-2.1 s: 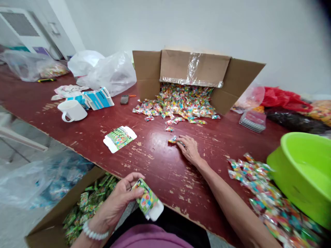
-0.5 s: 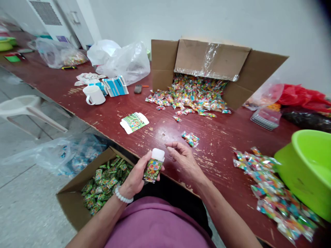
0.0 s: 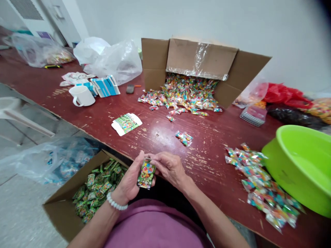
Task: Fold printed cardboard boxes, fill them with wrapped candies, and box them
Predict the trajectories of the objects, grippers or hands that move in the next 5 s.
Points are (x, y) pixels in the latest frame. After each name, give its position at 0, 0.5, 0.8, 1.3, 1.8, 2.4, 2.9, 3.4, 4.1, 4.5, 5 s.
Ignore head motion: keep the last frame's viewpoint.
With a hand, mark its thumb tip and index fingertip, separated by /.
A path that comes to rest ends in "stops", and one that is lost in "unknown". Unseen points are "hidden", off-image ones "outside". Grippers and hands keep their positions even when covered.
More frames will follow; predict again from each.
green printed candy carton: (127, 123) (127, 123) (127, 123) (127, 123) (127, 122) (148, 153) (147, 170) (147, 160) (151, 171) (149, 173) (150, 174)
left hand: (148, 153)/(155, 158) (150, 153)/(160, 156) (144, 155)/(151, 150) (113, 160)/(113, 157) (130, 129)/(123, 125) (144, 155)/(137, 153) (156, 179)/(158, 181) (157, 165)/(158, 166) (152, 162)/(152, 158) (151, 162)/(148, 153) (149, 155)/(162, 157)
right hand: (151, 163)/(149, 164) (152, 162)/(152, 165) (138, 193)/(144, 157) (145, 170)/(148, 147) (156, 160)/(154, 156) (158, 152)/(159, 144) (150, 164)/(150, 150) (154, 158)/(151, 159) (156, 155)/(157, 158) (156, 160)/(156, 161) (153, 161)/(153, 162)

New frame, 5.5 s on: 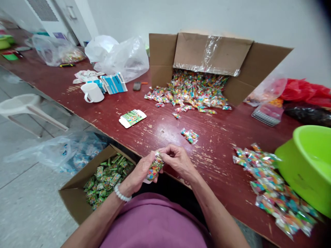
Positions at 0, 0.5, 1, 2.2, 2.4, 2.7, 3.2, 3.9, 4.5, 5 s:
green printed candy carton: (155, 168) (161, 167) (154, 153) (156, 164) (154, 166) (153, 167) (155, 165) (157, 168) (156, 168) (154, 165)
left hand: (156, 152)/(165, 152) (165, 158)/(166, 152) (158, 150)/(155, 141) (157, 149)/(165, 157) (158, 153)/(161, 157) (158, 153)/(161, 155) (153, 146)/(164, 150) (157, 148)/(167, 158) (161, 151)/(167, 153) (156, 150)/(162, 149)
right hand: (159, 154)/(161, 157) (171, 148)/(169, 152) (193, 134)/(196, 134) (172, 149)/(174, 142) (162, 160)/(164, 153) (160, 157)/(163, 152) (162, 155)/(162, 152) (158, 155)/(161, 157) (161, 158)/(159, 160) (152, 176)/(153, 155)

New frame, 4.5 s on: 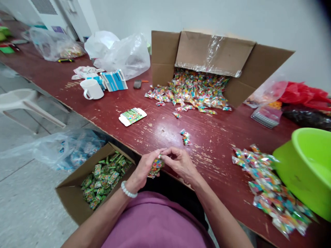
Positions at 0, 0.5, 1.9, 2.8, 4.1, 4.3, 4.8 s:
green printed candy carton: (132, 116) (132, 116) (133, 116) (152, 166) (158, 165) (156, 168) (153, 164)
left hand: (161, 150)/(167, 152) (156, 149)/(162, 148) (135, 121)/(130, 116) (159, 171)/(164, 175) (159, 156)/(158, 153) (159, 156)/(156, 150) (154, 145)/(163, 148)
right hand: (161, 157)/(160, 159) (152, 175)/(153, 154) (159, 153)/(156, 150) (159, 151)/(158, 142) (163, 149)/(163, 150) (162, 152)/(161, 152) (159, 154)/(161, 156)

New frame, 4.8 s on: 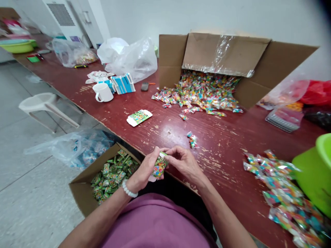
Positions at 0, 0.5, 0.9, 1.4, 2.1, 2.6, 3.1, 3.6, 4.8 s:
green printed candy carton: (159, 167) (160, 168) (161, 163) (154, 151) (167, 166) (166, 166) (165, 169) (164, 169) (157, 166)
left hand: (160, 147)/(170, 150) (162, 149)/(171, 151) (167, 154)/(167, 148) (160, 146)/(155, 139) (169, 171)/(171, 159) (170, 168)/(173, 157) (169, 154)/(173, 158) (168, 155)/(172, 155) (161, 149)/(167, 149)
right hand: (165, 157)/(167, 158) (166, 157)/(167, 162) (182, 140)/(180, 139) (192, 132)/(193, 134) (174, 154)/(173, 148) (175, 153)/(175, 147) (172, 157)/(170, 157) (170, 160)/(169, 161) (154, 177)/(154, 153)

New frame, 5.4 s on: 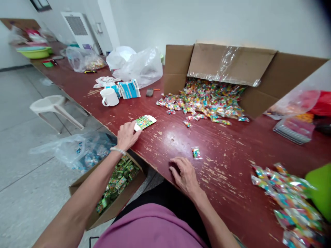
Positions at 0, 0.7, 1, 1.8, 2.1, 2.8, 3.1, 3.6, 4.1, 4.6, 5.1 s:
green printed candy carton: (144, 122) (146, 120) (159, 136) (173, 176) (173, 173) (170, 176) (167, 182) (172, 168) (173, 174) (172, 181) (166, 180)
left hand: (139, 132)/(135, 124) (147, 128)/(141, 119) (157, 144)/(154, 131) (174, 188)/(183, 183) (177, 178)/(185, 179) (172, 174)/(174, 181) (177, 190)/(172, 189) (174, 173)/(172, 162) (170, 166)/(169, 155) (172, 166)/(167, 155) (166, 155)/(178, 163)
right hand: (172, 167)/(169, 162) (172, 166)/(169, 163) (175, 158)/(178, 149) (173, 165)/(173, 150) (175, 163)/(183, 147) (175, 171)/(174, 171) (171, 179)/(175, 174) (175, 160)/(175, 166) (176, 159)/(174, 158) (174, 162)/(174, 163) (171, 165)/(170, 163)

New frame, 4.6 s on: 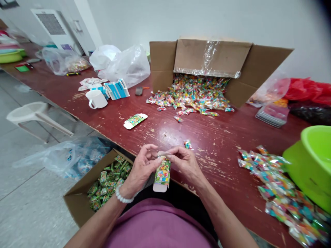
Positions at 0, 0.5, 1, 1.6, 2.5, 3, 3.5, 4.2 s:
green printed candy carton: (162, 172) (158, 172) (159, 172) (161, 168) (162, 155) (165, 167) (169, 168) (163, 172)
colorful wrapped candy: (188, 144) (188, 144) (188, 144) (188, 144) (175, 157) hidden hidden hidden
left hand: (164, 160)/(159, 150) (158, 150)/(171, 157) (160, 152)/(168, 174) (166, 153)/(167, 148) (159, 152)/(151, 145) (169, 173)/(169, 159) (176, 173)/(178, 159) (164, 149)/(175, 157)
right hand: (165, 156)/(166, 157) (163, 159)/(162, 158) (163, 157)/(165, 159) (168, 157)/(164, 152) (178, 157)/(176, 158) (175, 155)/(175, 151) (177, 156)/(171, 158) (171, 161)/(168, 162)

